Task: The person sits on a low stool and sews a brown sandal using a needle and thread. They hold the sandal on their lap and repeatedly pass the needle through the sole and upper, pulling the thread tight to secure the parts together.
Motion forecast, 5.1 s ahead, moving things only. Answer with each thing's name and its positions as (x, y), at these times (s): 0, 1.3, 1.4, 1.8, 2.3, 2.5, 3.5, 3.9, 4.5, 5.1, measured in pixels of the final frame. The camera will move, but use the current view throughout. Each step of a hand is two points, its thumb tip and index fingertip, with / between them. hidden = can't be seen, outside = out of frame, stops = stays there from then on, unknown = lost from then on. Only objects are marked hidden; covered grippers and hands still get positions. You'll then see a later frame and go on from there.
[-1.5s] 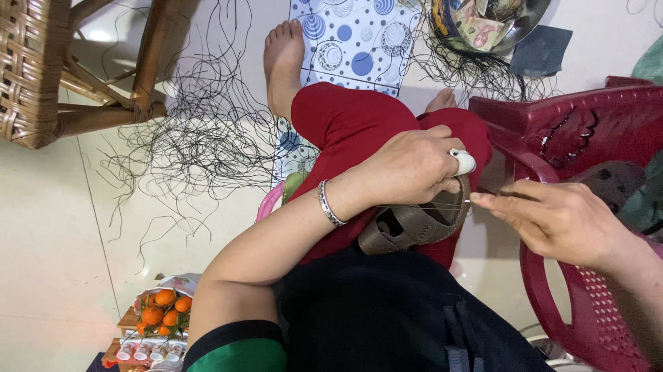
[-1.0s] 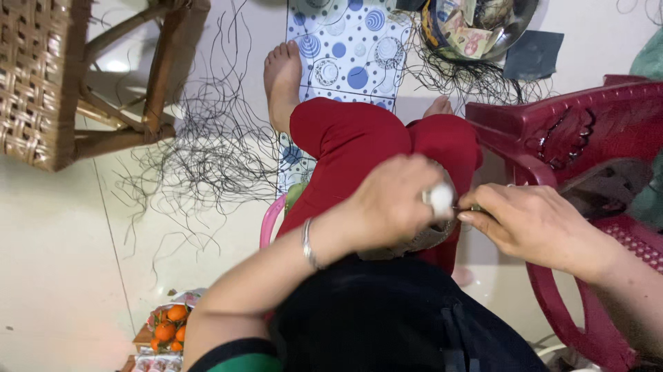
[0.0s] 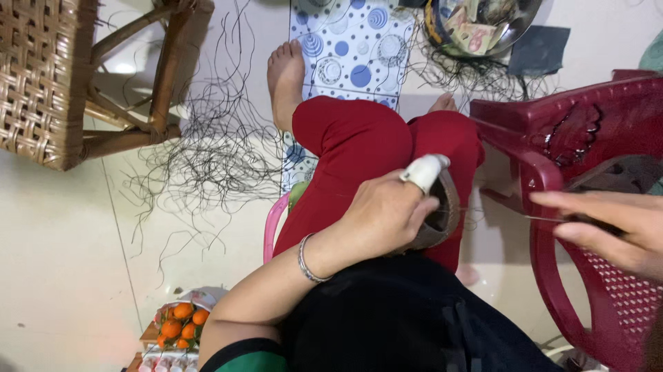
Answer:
brown sandal: (439, 215) (425, 218) (427, 217) (425, 214) (419, 213) (419, 213) (429, 257) (445, 276) (422, 215) (446, 238)
sewing awl needle with handle: (575, 219) (529, 226) (519, 233) (642, 166) (495, 222) (498, 217) (491, 262) (531, 302) (458, 242) (488, 251)
sewing thread: (471, 211) (447, 205) (440, 206) (468, 190) (410, 185) (378, 175) (358, 235) (366, 312) (320, 216) (430, 245)
left hand: (436, 205)/(419, 194) (422, 186)/(423, 164) (423, 192)/(423, 169) (406, 208)/(407, 199) (344, 137)/(392, 123) (291, 97)/(328, 110) (251, 235)/(279, 249) (245, 345)/(273, 357) (218, 239)/(233, 250) (434, 223)/(448, 185)
right hand: (563, 228)/(536, 194) (514, 216)/(508, 231) (499, 228)/(489, 234) (470, 209)/(470, 200) (465, 215)/(453, 201) (495, 191)/(477, 223) (464, 251)/(489, 205) (531, 285)/(583, 238) (438, 229)/(475, 194) (488, 260)/(482, 237)

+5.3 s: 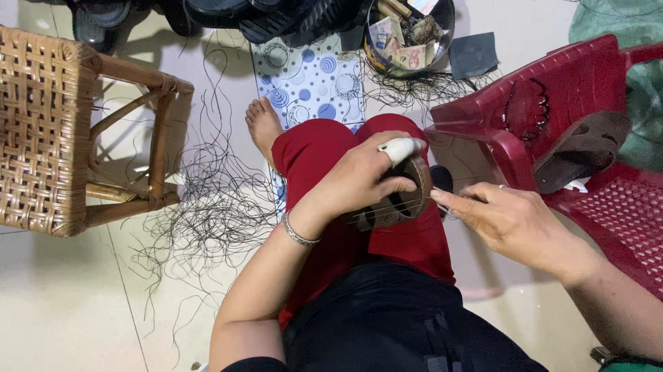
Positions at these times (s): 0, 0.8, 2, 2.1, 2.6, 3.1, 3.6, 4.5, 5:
brown sandal: (399, 198) (405, 189) (400, 174) (399, 173) (397, 161) (405, 176) (395, 183) stops
sewing awl needle with handle: (456, 203) (467, 177) (431, 185) (428, 184) (439, 185) (507, 190) (504, 219) (485, 227) (504, 234)
sewing thread: (383, 212) (385, 203) (313, 226) (315, 228) (307, 217) (444, 192) (425, 196) (403, 200) (401, 198)
left hand: (415, 187)/(421, 143) (425, 176)/(402, 156) (407, 209)/(382, 212) (395, 209)/(382, 218) (394, 203)/(402, 192) (403, 188)/(400, 168) (376, 175)/(371, 159) (364, 187)/(364, 181) (370, 185)/(368, 181)
right hand: (462, 214)/(437, 195) (469, 189)/(441, 179) (434, 195)/(438, 181) (432, 193)/(437, 180) (437, 193)/(439, 178) (513, 202)/(484, 172) (503, 194)/(498, 209) (480, 204)/(465, 207) (520, 218)/(509, 222)

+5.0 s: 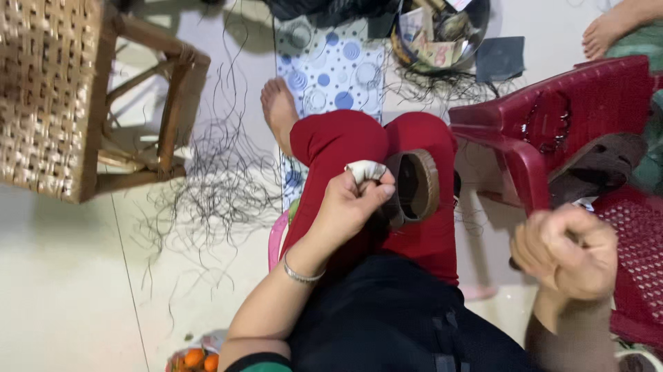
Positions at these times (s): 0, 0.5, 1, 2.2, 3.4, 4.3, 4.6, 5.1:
brown sandal: (410, 188) (410, 188) (410, 188) (410, 188) (410, 188) (410, 188) (410, 188) (413, 201)
sewing awl needle with handle: (523, 253) (494, 230) (486, 211) (486, 228) (596, 159) (487, 218) (529, 182) (480, 197)
sewing thread: (420, 205) (424, 203) (419, 209) (429, 207) (431, 196) (449, 200) (371, 197) (397, 180)
left hand: (390, 189)/(389, 184) (391, 196)/(390, 192) (394, 199)/(392, 190) (389, 194)/(383, 182) (370, 218)/(379, 223) (443, 222)/(438, 195) (212, 177)/(209, 179) (417, 186)/(425, 158)
right hand: (541, 239)/(529, 241) (501, 204)/(491, 213) (457, 210)/(459, 198) (476, 217)/(471, 220) (587, 158)/(600, 137) (471, 203)/(458, 204) (518, 194)/(517, 157) (476, 216)/(449, 197)

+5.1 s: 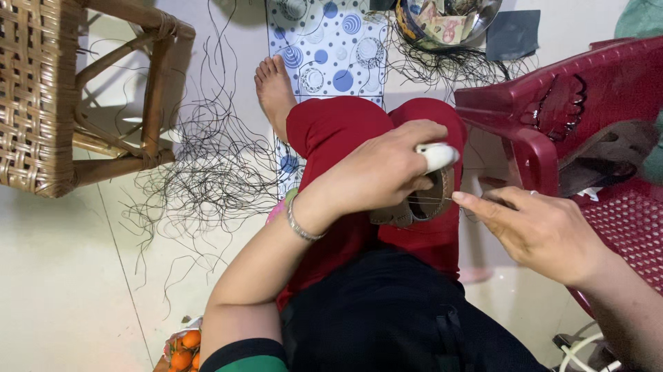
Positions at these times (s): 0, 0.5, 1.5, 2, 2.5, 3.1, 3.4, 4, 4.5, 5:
brown sandal: (420, 199) (418, 196) (417, 195) (416, 195) (419, 191) (425, 178) (426, 174) (429, 183) (429, 186) (428, 176)
sewing awl needle with handle: (493, 198) (508, 200) (487, 182) (492, 183) (477, 187) (466, 192) (469, 195) (485, 199) (484, 195) (503, 222)
sewing thread: (425, 203) (425, 203) (425, 203) (425, 203) (425, 203) (341, 196) (338, 204) (333, 199) stops
left hand: (425, 184)/(437, 153) (445, 179)/(435, 160) (448, 181)/(435, 158) (448, 183)/(435, 156) (446, 179)/(430, 156) (429, 220)/(417, 233) (437, 214)/(444, 198) (421, 201)/(415, 200) (427, 207)/(427, 190) (437, 214)/(444, 168)
right hand: (486, 217)/(460, 198) (501, 223)/(475, 189) (490, 194)/(472, 186) (497, 196)/(470, 185) (477, 195)/(474, 180) (465, 203)/(467, 179) (470, 204)/(463, 178) (480, 211)/(444, 184) (474, 210)/(454, 185) (495, 213)/(485, 223)

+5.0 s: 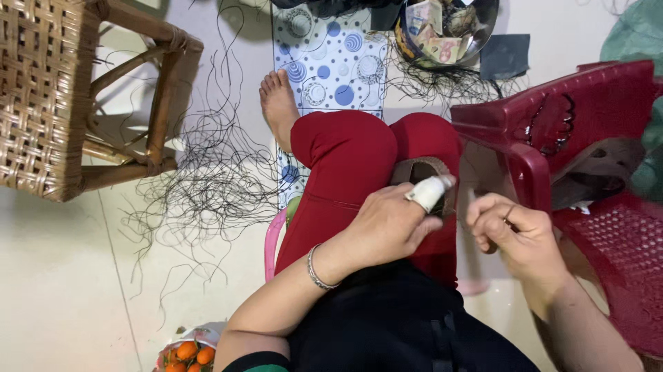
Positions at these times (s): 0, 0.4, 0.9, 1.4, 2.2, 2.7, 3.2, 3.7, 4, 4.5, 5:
brown sandal: (427, 184) (426, 194) (426, 194) (426, 194) (426, 194) (426, 194) (412, 203) (409, 199) (409, 200) (421, 180) (431, 181)
sewing awl needle with handle: (497, 229) (539, 242) (454, 248) (463, 237) (480, 216) (498, 203) (498, 206) (497, 192) (489, 185) (450, 199) (450, 200)
sewing thread: (337, 203) (453, 218) (418, 230) (417, 225) (461, 214) (368, 206) (419, 203) (419, 203) (419, 203) (329, 191) (348, 201)
left hand: (435, 221)/(442, 178) (410, 198)/(404, 170) (433, 255)/(424, 201) (372, 233)/(381, 218) (462, 219)/(447, 171) (248, 172)/(233, 160) (436, 197)/(439, 172) (445, 180)/(432, 171) (444, 186)/(435, 169) (409, 206)/(392, 216) (433, 216)/(437, 199)
right hand: (490, 221)/(481, 231) (509, 243)/(506, 222) (431, 244)/(428, 225) (617, 172)/(628, 148) (502, 211)/(479, 223) (501, 233)/(473, 203) (495, 235)/(463, 203) (506, 214)/(470, 190) (489, 199)/(469, 193) (462, 211)/(466, 196) (463, 208)/(459, 197)

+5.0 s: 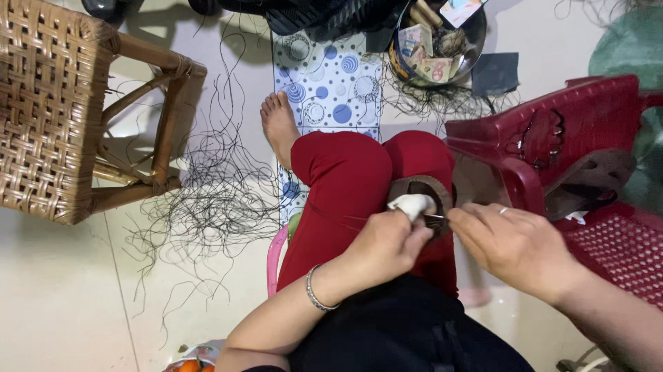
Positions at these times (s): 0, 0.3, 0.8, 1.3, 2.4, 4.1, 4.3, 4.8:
brown sandal: (423, 202) (421, 212) (423, 208) (420, 204) (429, 213) (414, 213) stops
sewing awl needle with handle: (443, 217) (609, 195) (482, 219) (435, 215) (502, 237) (486, 223) (525, 206) (476, 216)
sewing thread: (347, 218) (421, 220) (344, 216) (340, 215) (447, 224) (419, 219) (424, 218) (391, 215)
left hand: (428, 233)/(431, 216) (404, 207)/(402, 188) (427, 233)/(423, 209) (427, 222)/(415, 201) (417, 206)/(412, 185) (395, 200)/(372, 179) (394, 230)/(393, 219) (350, 188)/(335, 169)
right hand: (456, 224)/(452, 214) (618, 201)/(600, 180) (479, 233)/(454, 218) (453, 222)/(448, 212) (481, 237)/(476, 230) (481, 197)/(468, 217) (495, 226)/(492, 180) (483, 245)/(454, 219)

